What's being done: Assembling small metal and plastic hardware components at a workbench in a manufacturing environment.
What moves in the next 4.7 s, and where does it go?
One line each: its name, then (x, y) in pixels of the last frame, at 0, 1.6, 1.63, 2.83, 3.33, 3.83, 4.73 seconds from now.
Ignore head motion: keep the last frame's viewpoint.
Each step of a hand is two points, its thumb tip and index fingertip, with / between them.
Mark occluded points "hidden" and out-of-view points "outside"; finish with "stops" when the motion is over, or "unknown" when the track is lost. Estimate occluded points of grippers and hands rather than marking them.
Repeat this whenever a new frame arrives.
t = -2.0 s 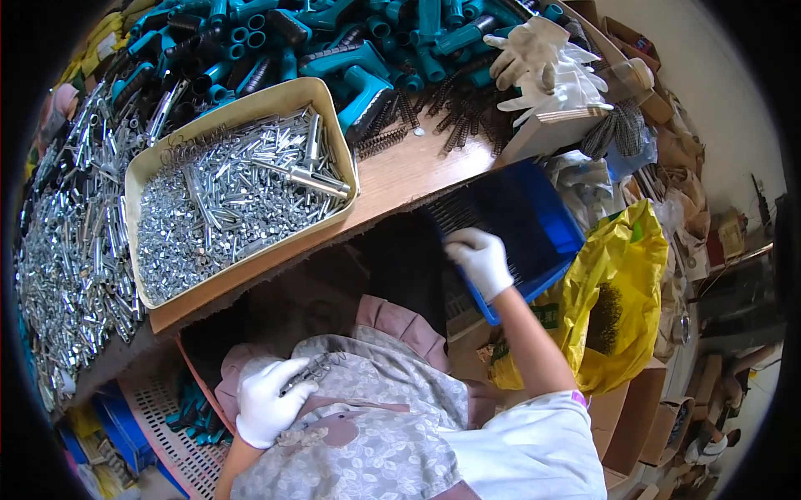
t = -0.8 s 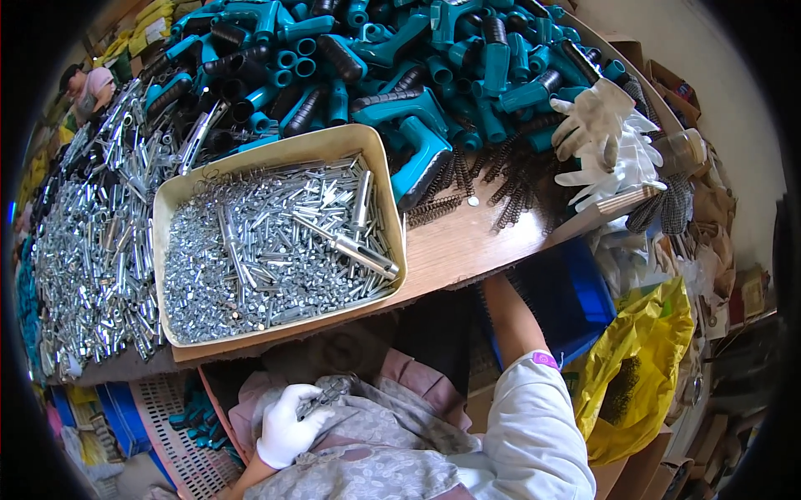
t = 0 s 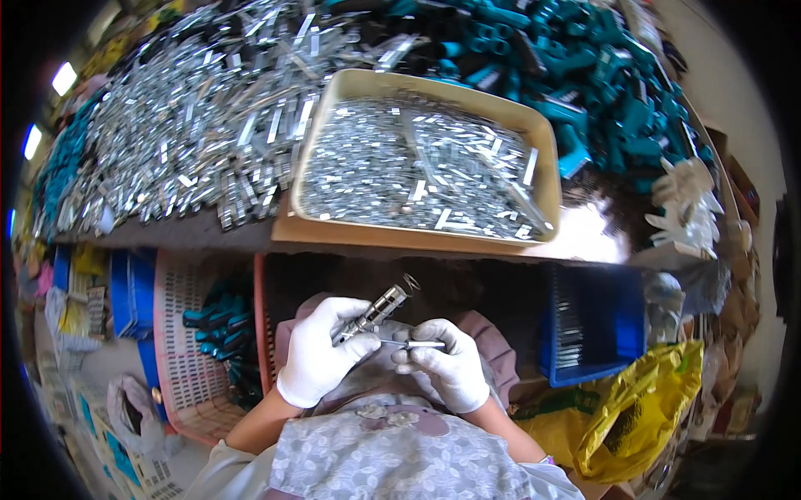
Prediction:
steel cylindrical barrel assembly: (373, 314) (349, 368) (349, 368) (360, 334) (376, 330) (373, 327) (366, 335)
left hand: (375, 343)/(365, 308) (352, 383)/(349, 358) (353, 382)/(349, 357) (364, 351)/(356, 328) (374, 349)/(365, 327) (375, 343)/(368, 320) (368, 355)/(359, 329)
right hand: (417, 350)/(413, 334) (390, 372)/(396, 345) (390, 371)/(395, 344) (506, 268)/(499, 246) (532, 93)/(533, 89) (514, 87)/(522, 81) (512, 56)/(519, 35)

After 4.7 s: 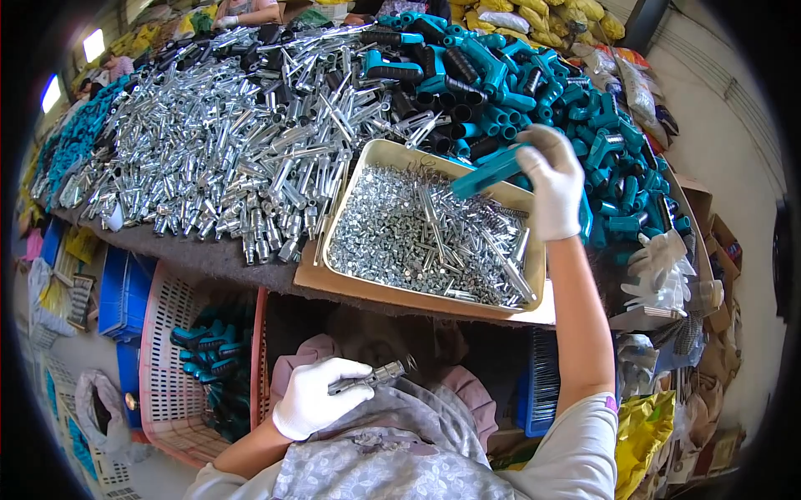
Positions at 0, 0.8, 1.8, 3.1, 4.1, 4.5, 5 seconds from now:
steel cylindrical barrel assembly: (369, 377) (366, 375) (357, 415) hidden hidden hidden hidden
teal slotted plastic tube: (491, 172) (556, 250) (394, 411) (372, 390) (368, 385) (385, 375) (387, 374)
left hand: (370, 395)/(364, 371) (368, 392)/(362, 368) (385, 438)/(393, 396) (374, 406)/(377, 377) (369, 400)/(377, 368) (380, 397)/(372, 363) (381, 398)/(375, 363)
right hand: (521, 149)/(529, 129) (543, 265)/(547, 220) (407, 417)/(396, 385) (406, 381)/(403, 376) (374, 382)/(390, 364) (415, 257)/(423, 254) (351, 206)/(359, 189)

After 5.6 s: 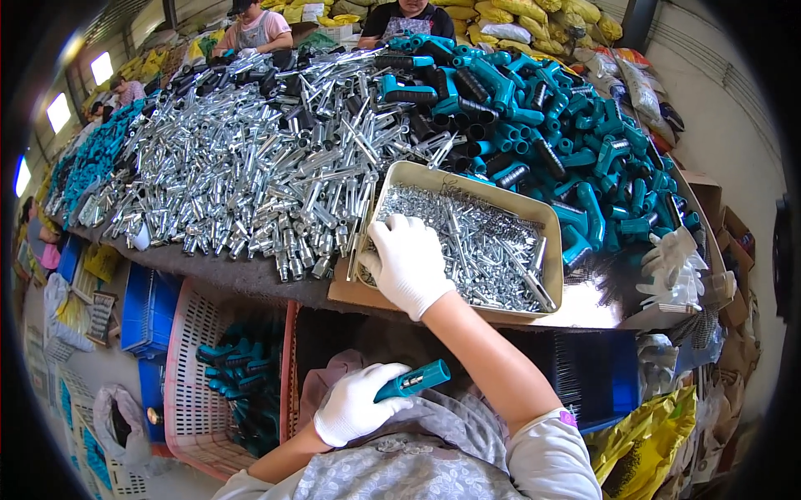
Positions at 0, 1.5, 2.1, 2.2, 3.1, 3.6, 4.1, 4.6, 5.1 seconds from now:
steel cylindrical barrel assembly: hidden hidden hidden hidden hidden hidden (389, 406) (380, 410) (373, 413)
teal slotted plastic tube: (414, 381) (428, 400) (418, 413) (416, 412) (397, 390) (413, 381) (414, 349) (419, 361) (399, 358)
left hand: (410, 402)/(404, 369) (410, 415)/(419, 386) (414, 419)/(429, 378) (413, 419)/(428, 376) (405, 406)/(400, 355) (403, 402)/(403, 371) (401, 365)/(410, 344) (404, 385)/(406, 358) (377, 360)/(404, 358)
right hand: (367, 253)/(378, 237) (463, 376)/(463, 368) (422, 399)/(428, 392) (418, 400)/(426, 392) (425, 391)/(414, 374) (447, 264)/(450, 261) (416, 369)/(415, 359) (415, 374)/(421, 350) (477, 190)/(473, 179)

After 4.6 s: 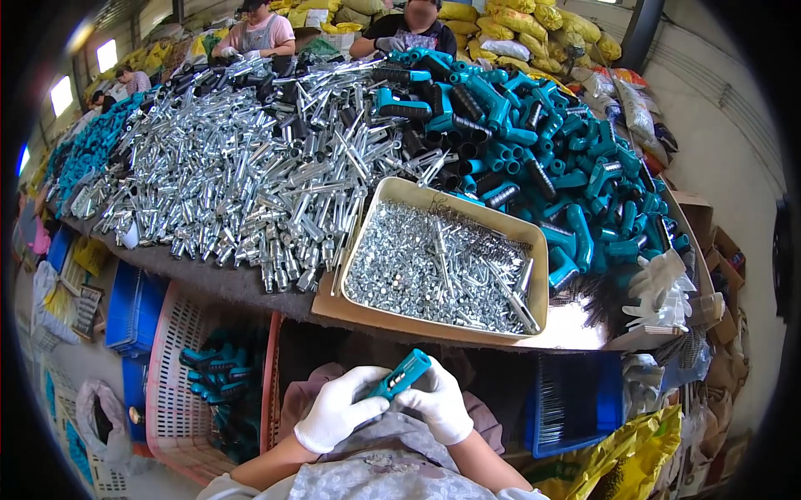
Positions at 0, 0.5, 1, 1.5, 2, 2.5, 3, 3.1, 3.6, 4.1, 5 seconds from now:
steel cylindrical barrel assembly: (361, 424) (353, 427) (349, 425) (364, 452) (368, 457) (370, 447) (377, 449) (375, 447) hidden hidden hidden
teal slotted plastic tube: (400, 377) (381, 375) (375, 373) (403, 409) (411, 429) (403, 398) (407, 411) (399, 414) (411, 413) (402, 399) (379, 376)
black rubber grip sleeve: hidden hidden (489, 183) (454, 370) (457, 393) (501, 342) (438, 368) (417, 383) (411, 413) (403, 398) (382, 372)
left hand: (385, 401)/(388, 374) (359, 375)/(386, 374) (358, 379)/(378, 374) (388, 418)/(405, 407) (401, 429)/(416, 413) (389, 408)/(405, 395) (394, 407)/(413, 406) (389, 401)/(411, 404) (413, 436)/(412, 397) (403, 421)/(401, 391) (397, 404)/(390, 369)
right hand: (396, 390)/(403, 367) (466, 210)/(462, 198) (500, 191)/(504, 189) (476, 379)/(473, 346) (477, 382)/(480, 390) (497, 353)/(486, 330) (449, 372)/(442, 342) (426, 390)/(424, 351) (482, 255)/(476, 246) (513, 267)/(515, 259) (436, 393)/(428, 390)

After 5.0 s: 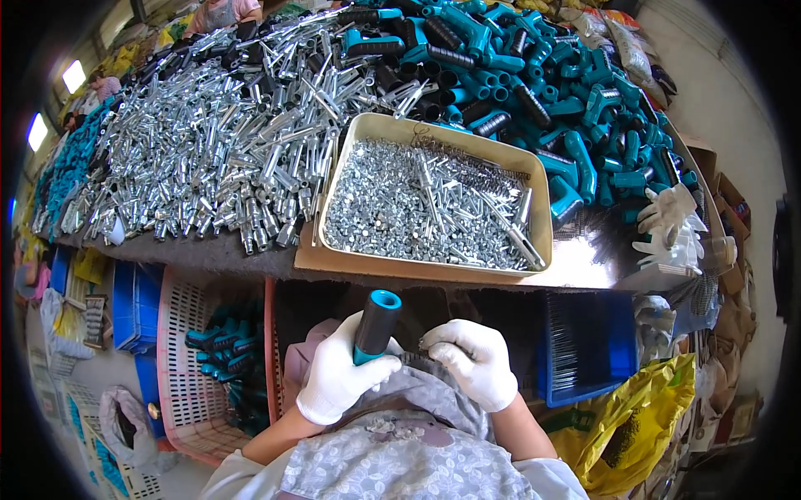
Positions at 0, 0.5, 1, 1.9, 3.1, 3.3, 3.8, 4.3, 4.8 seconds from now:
teal slotted plastic tube: (374, 330) (362, 331) (358, 329) (374, 336) (334, 320) (350, 330) (346, 334) (346, 336) (375, 344)
black rubber grip sleeve: (377, 325) (364, 323) (359, 318) (378, 327) (331, 295) (349, 308) (345, 312) (345, 314) (378, 339)
dark coil spring: (413, 350) (418, 347) (415, 353) (410, 345) (359, 308) (389, 323) (382, 328) (381, 331) (431, 336)
left hand: (396, 360)/(386, 321) (390, 357)/(375, 332) (383, 359)/(375, 319) (392, 367)/(391, 333) (344, 333)/(358, 312) (368, 351)/(370, 318) (365, 353)/(367, 322) (364, 354)/(365, 325) (389, 373)/(381, 343)
right hand: (438, 344)/(428, 342) (415, 357)/(408, 347) (429, 349)/(422, 345) (425, 349)/(430, 358) (449, 322)/(457, 318) (453, 314)/(461, 310) (460, 321)/(450, 318) (435, 329)/(447, 345) (458, 318)/(449, 313)

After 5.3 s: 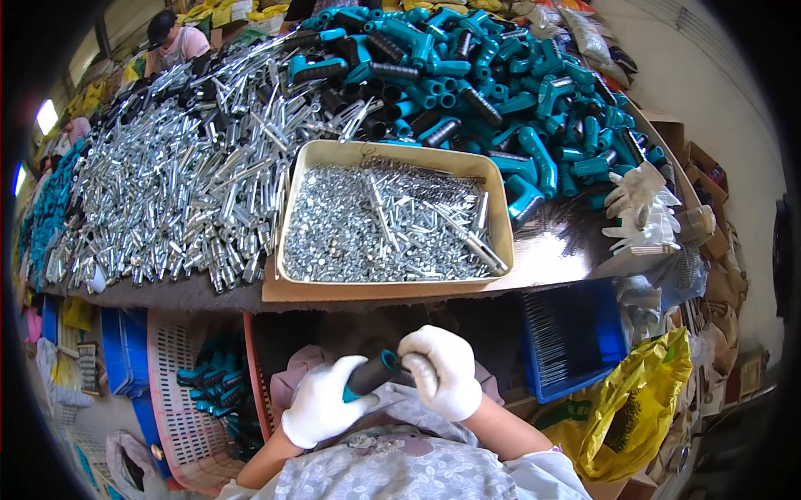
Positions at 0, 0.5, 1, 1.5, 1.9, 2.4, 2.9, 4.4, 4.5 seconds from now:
teal slotted plastic tube: (369, 377) (376, 360) (378, 369) (366, 383) (368, 395) (359, 414) (362, 396) (307, 377) (307, 377)
black rubber grip sleeve: (373, 374) (378, 356) (381, 364) (379, 376) (379, 391) (370, 413) (373, 394) (310, 375) (325, 388)
dark coil spring: (399, 360) (406, 326) (411, 335) (407, 359) hidden hidden hidden hidden hidden
teal pistol-grip handle: (523, 197) (524, 195) (529, 265) (447, 314) (424, 376) (423, 381) (427, 372) (344, 353) (350, 378)
left hand: (378, 398)/(366, 362) (390, 381)/(369, 345) (390, 390)/(371, 351) (373, 398)/(365, 367) (368, 418)/(370, 376) (355, 443)/(376, 408) (353, 421)/(371, 376) (334, 396)/(329, 377) (337, 403)/(334, 385)
right hand: (412, 353)/(404, 353) (538, 213)/(525, 193) (569, 243)/(527, 222) (483, 283)/(434, 292) (428, 390)/(407, 358) (419, 413)/(390, 411) (422, 396)/(387, 390) (404, 360)/(384, 340) (396, 369)/(377, 347)

